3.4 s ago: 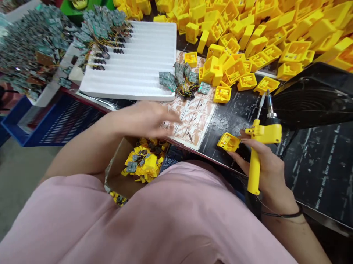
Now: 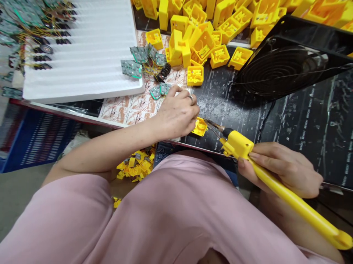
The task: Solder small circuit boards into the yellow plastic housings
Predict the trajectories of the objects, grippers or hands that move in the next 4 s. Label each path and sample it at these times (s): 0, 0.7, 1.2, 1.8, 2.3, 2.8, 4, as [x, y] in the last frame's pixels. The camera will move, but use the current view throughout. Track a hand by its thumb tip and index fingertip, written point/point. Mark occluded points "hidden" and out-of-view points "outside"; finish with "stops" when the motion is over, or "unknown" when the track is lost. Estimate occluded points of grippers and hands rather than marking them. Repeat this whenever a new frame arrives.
yellow soldering gun: [244, 151] [247, 145] [245, 145] [252, 129] [222, 112] [261, 136] [246, 149]
green circuit board with wires: hidden [181, 120] [184, 121] [183, 113] [179, 129] hidden hidden
left hand: [197, 120]/[192, 121] [173, 99]/[171, 100] [182, 110]/[182, 108] [192, 106]/[181, 103] [187, 117]/[185, 119] [188, 117]/[188, 120] [189, 121]/[188, 125]
right hand: [234, 153]/[252, 159] [239, 149]/[254, 139] [238, 150]/[257, 142] [229, 146]/[252, 123] [197, 134]/[201, 121] [253, 154]/[286, 119] [237, 156]/[248, 155]

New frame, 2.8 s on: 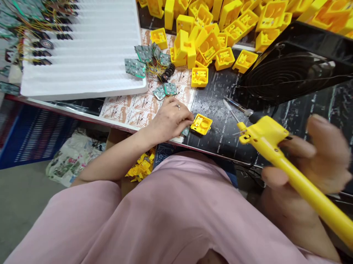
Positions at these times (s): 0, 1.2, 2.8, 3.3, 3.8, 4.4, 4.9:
yellow soldering gun: [268, 142] [250, 153] hidden [262, 146] [251, 153] [250, 153] [255, 146]
green circuit board with wires: hidden hidden [183, 130] [186, 133] [187, 136] hidden hidden
left hand: [191, 120]/[191, 122] [193, 123]/[190, 127] [192, 111]/[191, 111] [191, 120]/[190, 120] [191, 123]/[190, 127] stops
right hand: [259, 159]/[294, 126] [240, 160]/[253, 159] unknown

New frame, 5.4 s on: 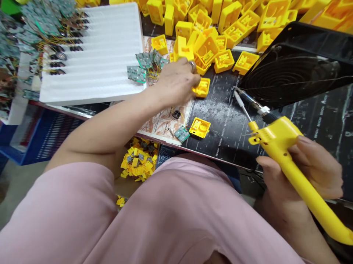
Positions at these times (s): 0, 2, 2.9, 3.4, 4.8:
yellow soldering gun: [277, 142] [230, 105] [223, 102] hidden [239, 146]
yellow plastic housing: [201, 87] [201, 120] stops
right hand: [248, 156]/[301, 137] [203, 132]/[208, 115] [199, 123]/[199, 117] unknown

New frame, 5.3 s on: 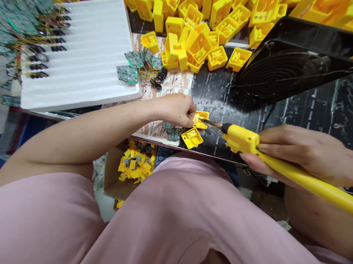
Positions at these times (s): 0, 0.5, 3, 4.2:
yellow soldering gun: [245, 143] [249, 139] [256, 133] [232, 112]
yellow plastic housing: [201, 120] [201, 120] [200, 120] [210, 126]
green circuit board with wires: [169, 126] [168, 127] [169, 127] [204, 123]
left hand: [188, 123]/[185, 124] [187, 121]/[185, 124] [189, 113]/[190, 114] [205, 86]/[218, 64]
right hand: [247, 154]/[250, 155] [242, 145]/[252, 140] [234, 147]/[263, 124] [206, 133]/[211, 119]

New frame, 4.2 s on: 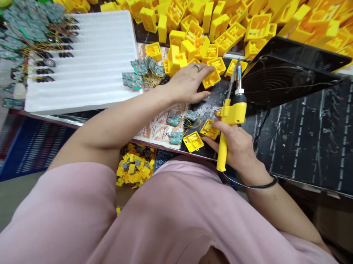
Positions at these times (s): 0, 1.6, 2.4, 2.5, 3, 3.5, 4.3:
yellow soldering gun: [232, 117] [211, 75] [258, 129] [265, 138] [229, 137] [233, 135] [240, 133]
yellow plastic housing: [210, 130] [222, 141] stops
yellow plastic housing: [210, 78] [195, 101] [195, 115] stops
left hand: [205, 92]/[217, 73] [182, 122]/[185, 116] [184, 114]/[185, 115] [184, 115]/[186, 115] [185, 115]/[186, 116] [185, 113]/[186, 114] [184, 113]/[183, 113]
right hand: [206, 136]/[211, 123] [195, 108]/[194, 89] unknown

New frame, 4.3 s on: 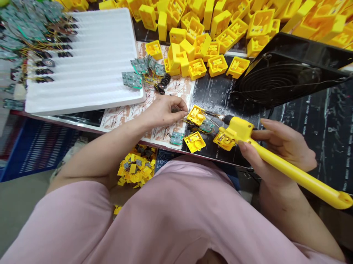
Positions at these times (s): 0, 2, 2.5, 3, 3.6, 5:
yellow soldering gun: [243, 133] hidden hidden [286, 135] [243, 122] [253, 117]
yellow plastic housing: [196, 116] [189, 112] hidden hidden hidden hidden
yellow plastic housing: hidden hidden hidden [195, 126] [178, 122] [195, 133]
yellow plastic housing: hidden hidden hidden [222, 133] [223, 136] [210, 137]
green circuit board with wires: hidden hidden hidden [163, 72] [163, 72] [159, 52]
left hand: [185, 113]/[184, 113] [200, 146]/[214, 138] [186, 78]/[189, 60] [198, 128]/[201, 119] [177, 131]/[180, 109] [160, 59]/[157, 49]

